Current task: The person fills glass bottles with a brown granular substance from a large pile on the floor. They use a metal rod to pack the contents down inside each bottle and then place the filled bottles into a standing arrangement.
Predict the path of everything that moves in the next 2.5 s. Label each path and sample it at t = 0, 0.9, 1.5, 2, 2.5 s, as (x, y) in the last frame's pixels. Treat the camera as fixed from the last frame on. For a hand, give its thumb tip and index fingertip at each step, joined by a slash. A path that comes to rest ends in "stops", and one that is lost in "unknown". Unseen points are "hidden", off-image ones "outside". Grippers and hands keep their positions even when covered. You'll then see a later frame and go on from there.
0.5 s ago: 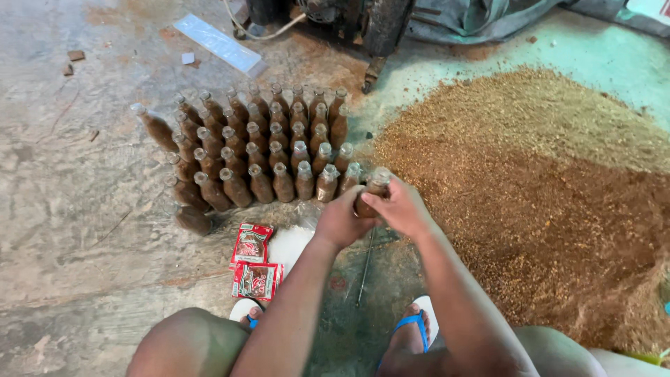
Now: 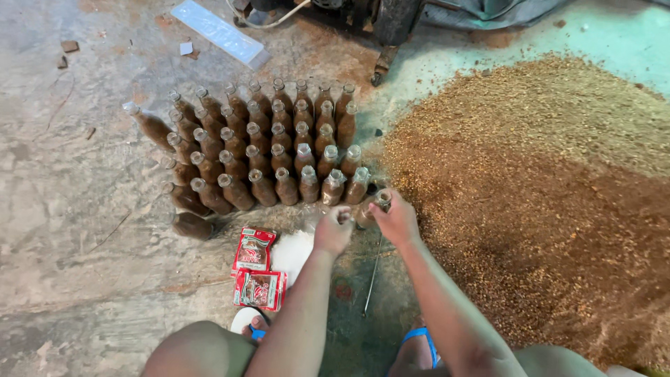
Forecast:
glass bottle filled with brown granules: (373, 208) (371, 214) (365, 215) (364, 217) (351, 196)
left hand: (353, 220)/(350, 212) (346, 216)/(347, 211) (346, 221)/(348, 216) (344, 222)/(346, 217) (369, 219)/(355, 196)
right hand: (370, 206)/(378, 201) (368, 211)/(378, 213) (362, 216)/(373, 215) (358, 217)/(371, 217) (377, 204)/(368, 182)

